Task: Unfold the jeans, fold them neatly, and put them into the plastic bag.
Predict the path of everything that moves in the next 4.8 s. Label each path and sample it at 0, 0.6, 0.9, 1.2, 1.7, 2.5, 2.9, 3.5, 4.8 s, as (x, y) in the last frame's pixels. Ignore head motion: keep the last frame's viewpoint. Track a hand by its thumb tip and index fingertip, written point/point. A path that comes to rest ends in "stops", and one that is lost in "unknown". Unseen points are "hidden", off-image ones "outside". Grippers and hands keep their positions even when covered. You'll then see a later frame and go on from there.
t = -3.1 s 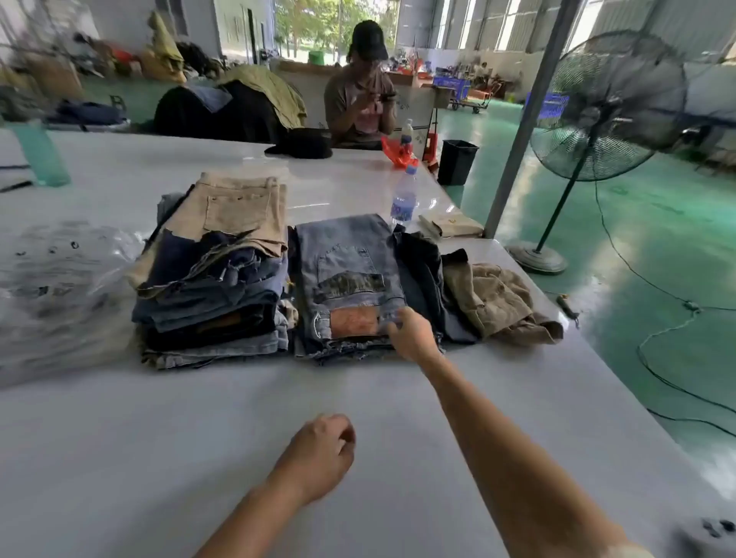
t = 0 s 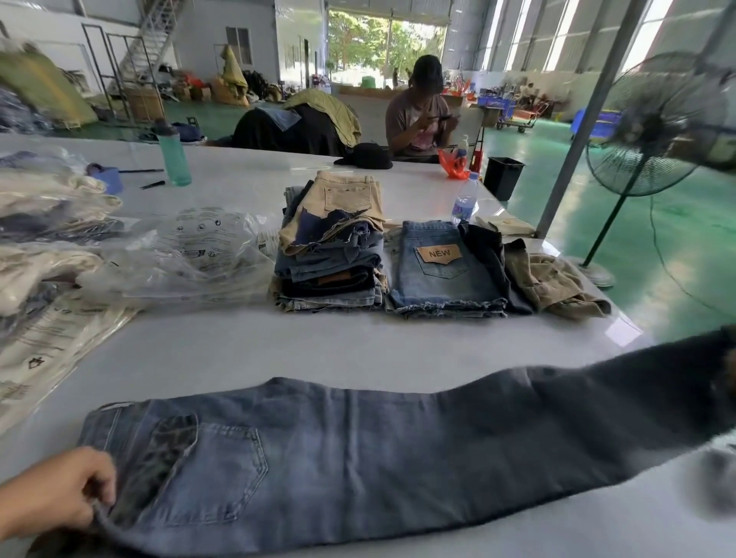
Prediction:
blue jeans with camouflage pocket trim: hidden hidden (307, 411) (317, 432) (333, 432) (353, 441) (362, 441) (338, 424) (300, 423)

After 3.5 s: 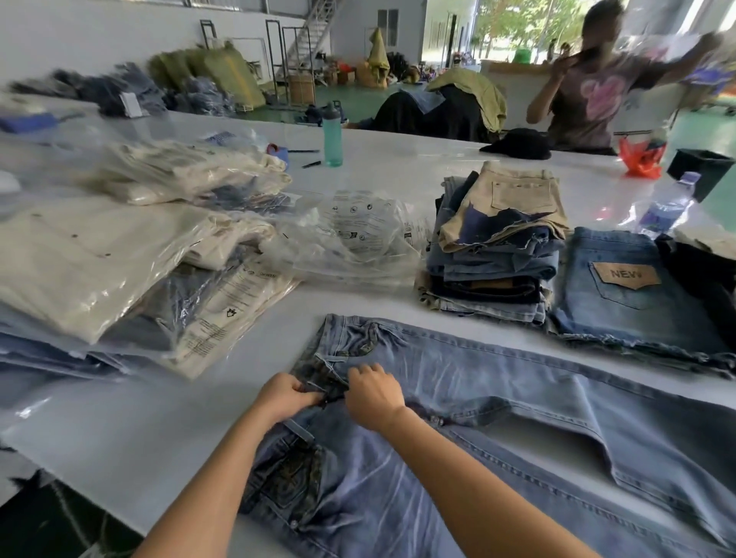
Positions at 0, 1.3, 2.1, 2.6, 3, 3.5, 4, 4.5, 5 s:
blue jeans with camouflage pocket trim: (495, 454) (454, 441) (461, 454) (485, 467) (485, 466) (467, 456) (457, 442) (517, 469) (499, 459)
left hand: (322, 397)/(296, 401) (274, 387)/(266, 403) (324, 400)/(317, 375) (435, 399)/(412, 384) (468, 437)/(437, 415) (544, 501)/(520, 487) outside outside (655, 524)/(630, 487)
right hand: (353, 386)/(356, 377) (320, 360)/(316, 353) (578, 428)/(587, 402) (586, 421)/(585, 396) (577, 494)/(572, 456) outside outside outside outside

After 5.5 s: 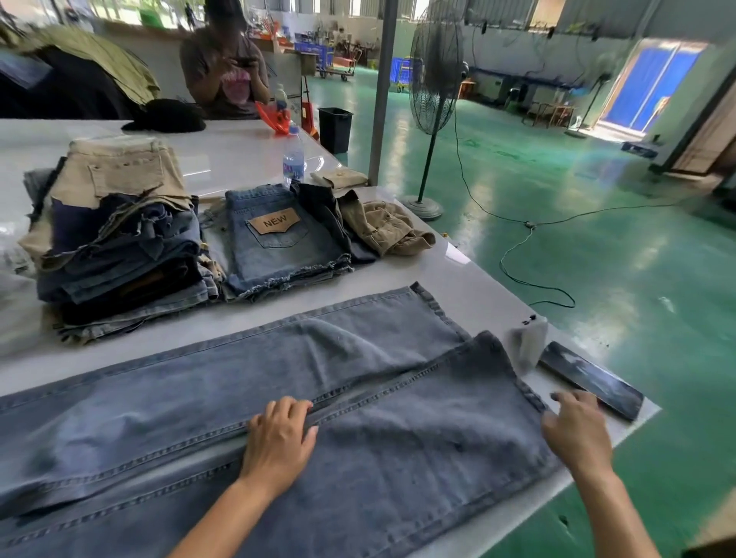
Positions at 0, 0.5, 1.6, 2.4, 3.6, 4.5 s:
blue jeans with camouflage pocket trim: (195, 454) (187, 461) (227, 438) (104, 473) outside outside
left hand: (313, 444)/(307, 421) (280, 415)/(267, 427) (110, 467)/(70, 477) outside outside outside
right hand: (552, 421)/(551, 408) (435, 323)/(458, 327) (245, 359)/(246, 324) outside/(19, 392) outside (113, 500)/(73, 464)

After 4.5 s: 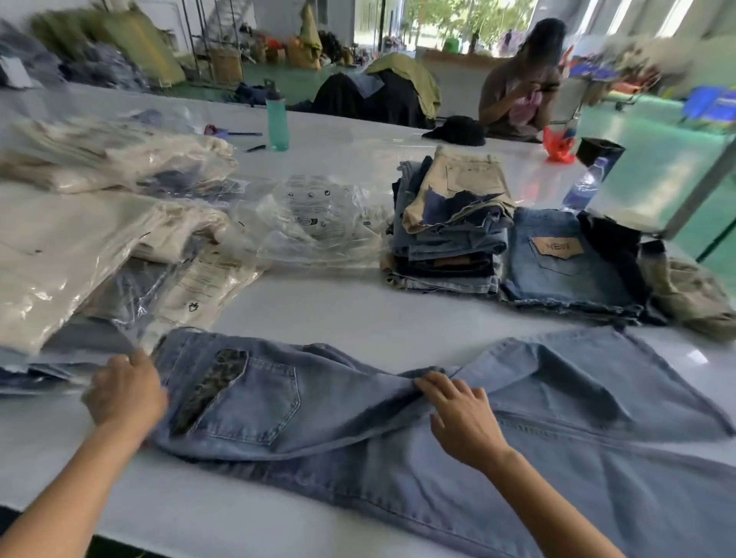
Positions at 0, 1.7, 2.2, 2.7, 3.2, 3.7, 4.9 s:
blue jeans with camouflage pocket trim: (414, 443) (434, 431) (465, 436) (478, 450) (485, 412) (488, 413) (491, 438)
right hand: (432, 407)/(416, 368) (624, 347)/(617, 353) outside outside outside outside (600, 416)/(590, 396)

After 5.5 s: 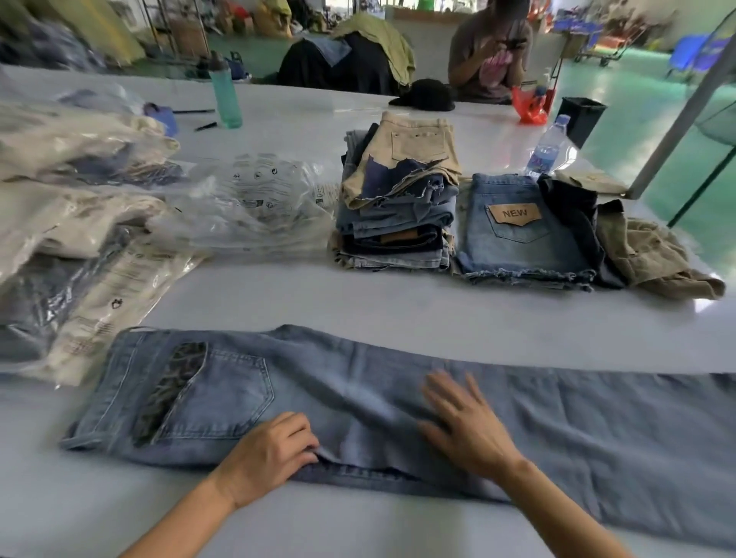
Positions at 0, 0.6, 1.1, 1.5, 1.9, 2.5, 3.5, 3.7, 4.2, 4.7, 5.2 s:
blue jeans with camouflage pocket trim: (397, 420) (374, 426) (361, 426) (346, 424) (348, 419) (342, 419) (342, 411) (369, 410) (440, 414) (448, 420) (384, 425)
left hand: (320, 450)/(312, 450) (222, 439)/(228, 433) (108, 355)/(72, 382) (245, 368)/(231, 365) (218, 403)/(194, 392) (228, 396)/(219, 403) (266, 407)/(282, 384) (314, 391)/(322, 352) (429, 415)/(444, 381) (438, 432)/(452, 388) (455, 469)/(449, 420)
right hand: (418, 411)/(426, 391) (386, 506)/(387, 474) (357, 453)/(364, 419) (302, 341)/(310, 329) (273, 340)/(297, 334) (273, 342)/(282, 337) (524, 379)/(533, 354) (616, 394)/(645, 383) (684, 382)/(697, 368) outside outside

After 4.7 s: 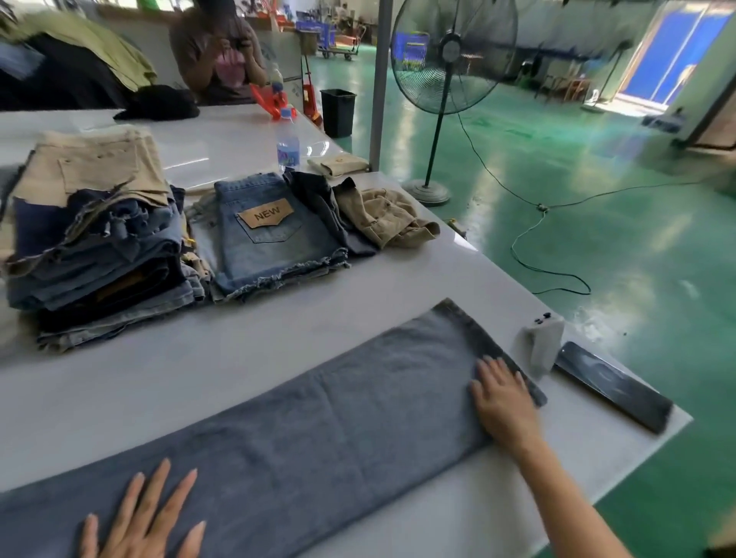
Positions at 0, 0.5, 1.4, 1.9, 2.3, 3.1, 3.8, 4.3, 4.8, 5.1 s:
blue jeans with camouflage pocket trim: (219, 489) (151, 539) outside outside outside outside outside outside outside outside
left hand: (204, 515)/(207, 451) (242, 540)/(231, 480) outside outside outside (44, 532)/outside (34, 532)/(15, 548) (51, 557)/(29, 532) outside/(40, 544) outside/(31, 544)
right hand: (475, 378)/(477, 358) (491, 383)/(516, 395) outside (186, 542)/(207, 467) (220, 490)/(238, 433) (275, 383)/(287, 350) (310, 363)/(311, 348) (349, 430)/(362, 395) (281, 455)/(298, 411) (191, 493)/(200, 442)

